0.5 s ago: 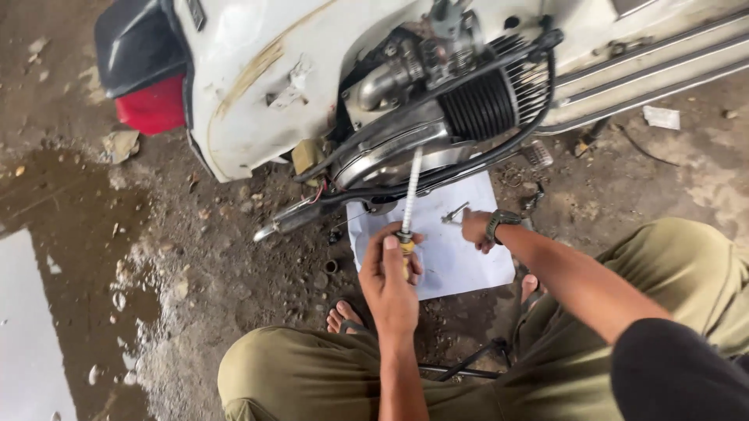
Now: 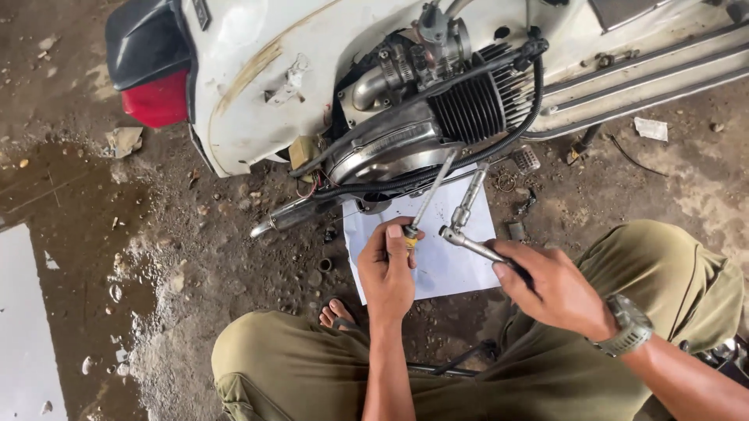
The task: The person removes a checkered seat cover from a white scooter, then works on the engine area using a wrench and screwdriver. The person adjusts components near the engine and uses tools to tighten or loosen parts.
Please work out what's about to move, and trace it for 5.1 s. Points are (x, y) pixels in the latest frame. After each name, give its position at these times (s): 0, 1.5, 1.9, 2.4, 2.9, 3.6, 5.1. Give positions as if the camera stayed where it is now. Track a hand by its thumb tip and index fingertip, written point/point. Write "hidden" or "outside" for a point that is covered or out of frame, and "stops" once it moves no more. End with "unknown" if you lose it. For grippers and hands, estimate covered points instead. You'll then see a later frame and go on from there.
screwdriver with yellow and black handle: (419, 214) (441, 252) (448, 255) (437, 249) (428, 244) (433, 224) (482, 152)
metal ratchet wrench with socket: (466, 240) (591, 176) (483, 241) (466, 256) (468, 218) (433, 242) (450, 248)
left hand: (388, 232)/(413, 227) (456, 251)/(451, 246) (456, 256)/(450, 247) (468, 267)/(466, 252) (445, 253)/(430, 235) (424, 249)/(411, 237) (419, 117)/(411, 94)
right hand: (504, 262)/(487, 251) (539, 202)/(538, 201) (522, 231)/(522, 238) (522, 238)/(514, 243) (477, 218)/(479, 221) (441, 242)/(445, 240) (482, 175)/(487, 151)

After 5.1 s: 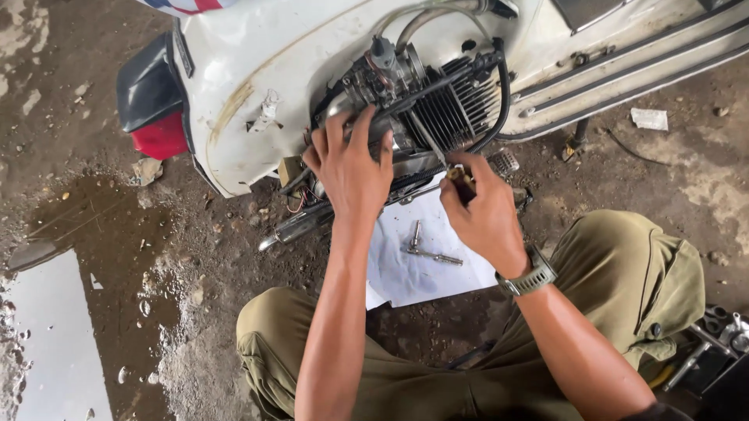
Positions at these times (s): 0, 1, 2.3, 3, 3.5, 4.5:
screwdriver with yellow and black handle: (445, 160) (442, 144) (439, 144) (441, 146) (444, 142) (440, 139)
left hand: (384, 133)/(373, 113) (378, 112)/(374, 111) stops
right hand: (447, 181)/(450, 158) (447, 160)/(447, 145) (440, 163)/(445, 146) (443, 165)/(456, 157) (450, 152)/(451, 157) (442, 149)/(438, 159)

